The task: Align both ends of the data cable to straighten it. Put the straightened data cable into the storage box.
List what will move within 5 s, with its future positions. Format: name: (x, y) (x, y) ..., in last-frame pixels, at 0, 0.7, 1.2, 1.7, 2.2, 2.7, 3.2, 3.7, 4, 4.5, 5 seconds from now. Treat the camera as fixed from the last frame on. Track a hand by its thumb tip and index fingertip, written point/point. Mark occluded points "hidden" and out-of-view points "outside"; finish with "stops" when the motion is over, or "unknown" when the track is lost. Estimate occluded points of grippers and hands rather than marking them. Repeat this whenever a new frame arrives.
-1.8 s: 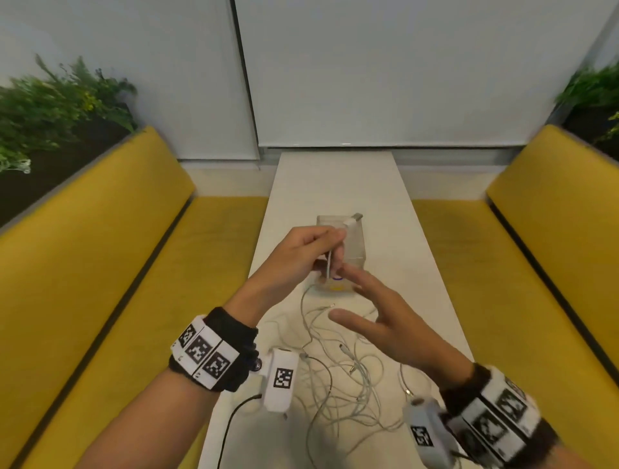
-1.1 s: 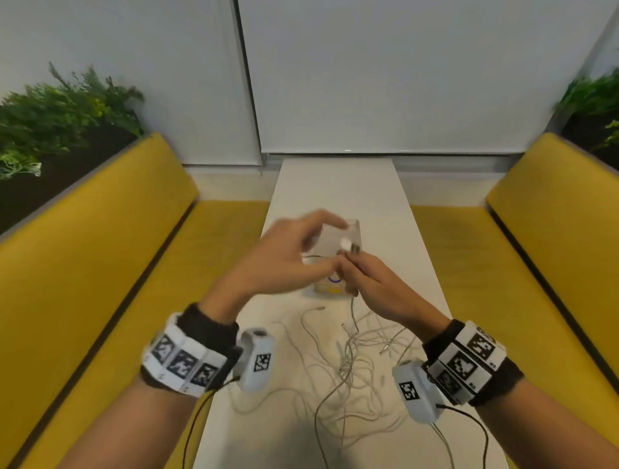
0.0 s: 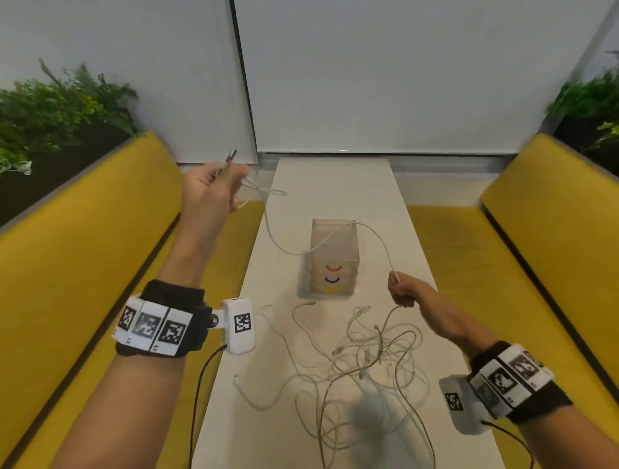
bunch of white and grey data cables: (343, 348) (354, 355) (343, 351) (346, 361) (350, 361) (354, 358) (361, 360) (360, 359) (359, 362) (361, 358) (360, 355)
left hand: (246, 166)/(241, 190) (288, 221)/(290, 216) (284, 226)/(277, 241) (308, 261)/(298, 273) (344, 260)/(354, 277) (317, 220)/(323, 218) (297, 227)/(318, 246) (301, 216)/(318, 221) (326, 232)/(339, 244) (264, 200)/(276, 220) (361, 284)/(374, 282)
right hand: (395, 283)/(403, 294) (427, 325)/(413, 303) (390, 356)/(397, 351) (383, 346)/(391, 352) (345, 280)/(347, 287) (355, 288)/(361, 309) (373, 277)/(377, 292) (371, 284)/(367, 299) (370, 276)/(367, 292) (381, 278)/(394, 305) (369, 279)/(354, 287)

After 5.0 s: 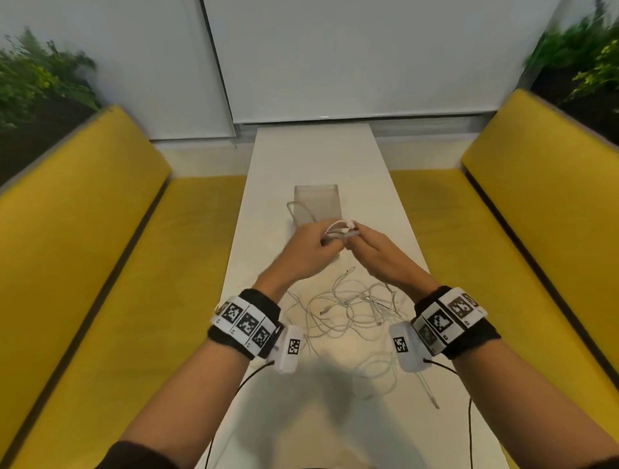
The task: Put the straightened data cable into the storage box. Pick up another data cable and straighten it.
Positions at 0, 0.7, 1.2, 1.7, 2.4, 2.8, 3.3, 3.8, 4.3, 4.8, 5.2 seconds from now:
bunch of white and grey data cables: (343, 305) (346, 310) (348, 309) (338, 313) (311, 318) (313, 315) (323, 301) (322, 301) (326, 294) (329, 298) (321, 295)
left hand: (342, 238)/(354, 236) (281, 195)/(270, 178) (339, 236)/(330, 254) (310, 232)/(311, 240) (270, 243)/(264, 259) (274, 247)/(274, 263) (322, 227)/(330, 230) (269, 188)/(278, 206) (329, 232)/(323, 220) (319, 246)/(315, 264) (246, 169)/(246, 188)
right hand: (350, 234)/(335, 242) (389, 238)/(397, 259) (377, 242)/(383, 263) (386, 277)/(377, 286) (339, 304)/(348, 305) (341, 288)/(345, 289) (323, 218)/(323, 212) (322, 250)/(326, 269) (335, 246)/(338, 259) (333, 257)/(333, 263) (365, 270)/(378, 289)

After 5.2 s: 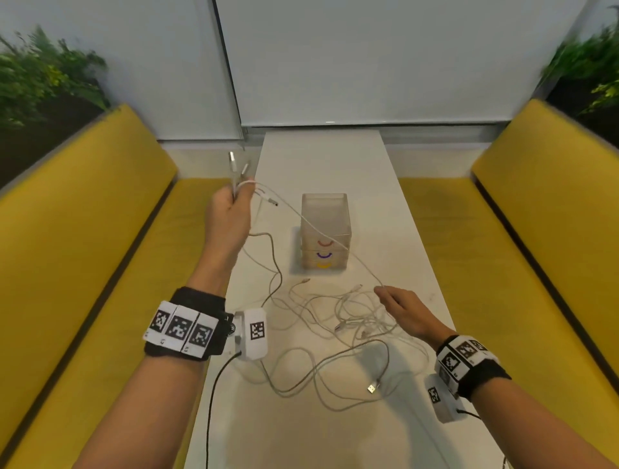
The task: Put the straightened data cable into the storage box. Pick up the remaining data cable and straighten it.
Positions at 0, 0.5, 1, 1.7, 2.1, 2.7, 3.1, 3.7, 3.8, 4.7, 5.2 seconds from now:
bunch of white and grey data cables: (329, 314) (344, 326) (329, 324) (326, 325) (327, 317) (333, 323) (323, 329) (336, 332) (335, 332) (339, 323) (336, 331)
left hand: (255, 180)/(254, 200) (345, 271)/(361, 243) (299, 254)/(287, 259) (294, 259)/(289, 263) (303, 237)/(285, 242) (304, 209)/(319, 234) (242, 174)/(245, 173) (355, 240)/(321, 253) (356, 242)/(323, 251) (358, 254)/(352, 229) (332, 225)/(303, 245)
right hand: (375, 287)/(389, 308) (351, 281)/(346, 301) (364, 285)/(366, 300) (347, 289)/(359, 294) (326, 225)/(332, 230) (319, 248)/(317, 240) (367, 253)/(381, 274) (348, 249)/(331, 253) (348, 255)/(342, 267) (367, 262)/(360, 275) (354, 283)/(368, 296)

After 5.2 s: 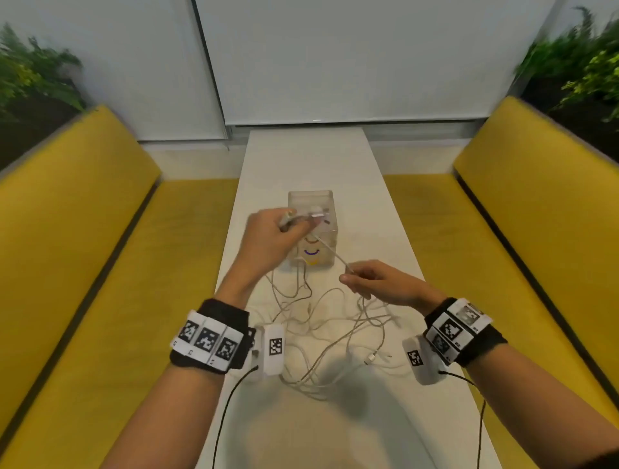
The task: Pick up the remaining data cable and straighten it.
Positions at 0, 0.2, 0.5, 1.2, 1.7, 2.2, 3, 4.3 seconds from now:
bunch of white and grey data cables: (324, 324) (306, 330) (301, 330) (281, 336) (281, 339) (300, 324) (311, 318) (303, 330)
left hand: (317, 219)/(289, 241) (294, 220)/(265, 240) (291, 254)/(284, 275) (260, 256)/(250, 256) (259, 257)/(251, 259) (293, 239)/(291, 232) (268, 185)/(276, 208) (285, 235)/(278, 244)
right hand: (341, 277)/(355, 289) (357, 307)/(358, 317) (360, 289)/(347, 292) (306, 313)/(318, 315) (298, 333)/(314, 327) (303, 230)/(315, 239) (324, 250)/(329, 265) (360, 318)/(359, 312)

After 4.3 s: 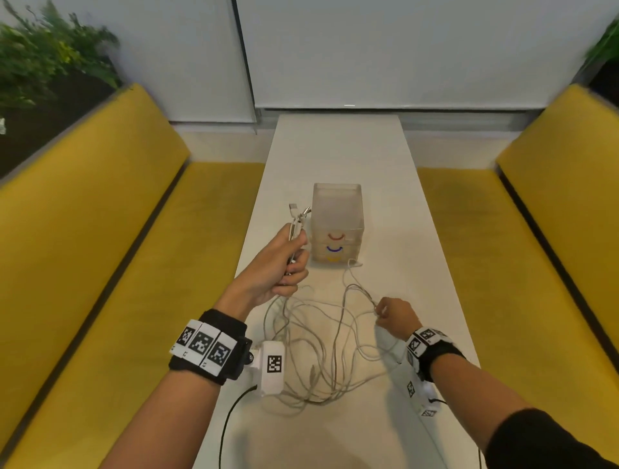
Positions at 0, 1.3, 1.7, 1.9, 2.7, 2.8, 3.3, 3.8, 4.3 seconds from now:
bunch of white and grey data cables: (319, 334) (313, 334) (308, 329) (304, 332) (275, 331) (270, 326) (267, 321) (269, 322) (298, 308)
left hand: (308, 235)/(299, 244) (270, 205)/(270, 213) (247, 184)/(252, 191) (269, 203)/(257, 215) (254, 260)/(246, 238) (243, 253)/(237, 233) (238, 245)/(230, 225) (246, 221)/(255, 220) (304, 244)/(287, 246)
right hand: (380, 323)/(380, 317) (400, 344)/(406, 343) (431, 337)/(434, 334) (400, 312)/(392, 305) (292, 327)/(297, 324) (295, 355)/(298, 352) (277, 359)/(286, 354) (304, 309)/(311, 310) (317, 214)/(322, 218)

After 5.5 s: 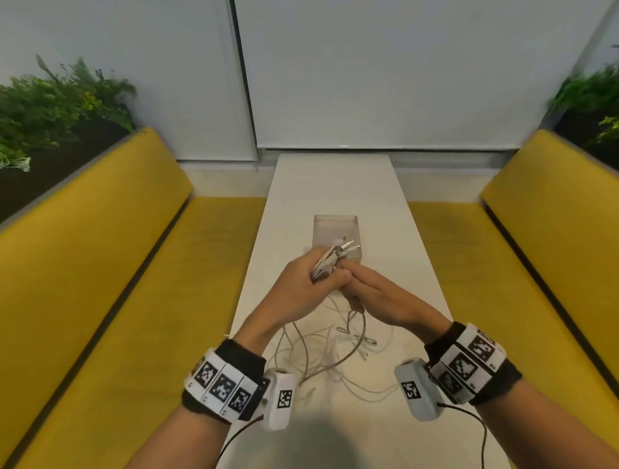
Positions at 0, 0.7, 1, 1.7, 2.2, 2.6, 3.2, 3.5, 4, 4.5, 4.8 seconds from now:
bunch of white and grey data cables: (327, 334) (313, 307) (308, 309) (328, 324) (324, 306) (329, 310) (319, 284) (315, 300) (297, 311) (301, 304) (317, 303)
left hand: (347, 271)/(346, 259) (255, 185)/(257, 206) (243, 178)/(239, 190) (328, 238)/(321, 254) (310, 218)/(303, 236) (313, 220)/(308, 238) (257, 159)/(257, 196) (281, 184)/(283, 212) (268, 189)/(272, 221) (270, 199)/(280, 220) (298, 206)/(302, 231)
right hand: (337, 268)/(334, 287) (345, 293)/(352, 303) (345, 276)/(346, 292) (344, 279)/(340, 283) (362, 284)/(352, 274) (361, 262)/(361, 286) (399, 281)/(402, 287) (375, 307)/(371, 312) (355, 351)/(362, 347) (379, 272)/(390, 272) (370, 222)/(365, 217)

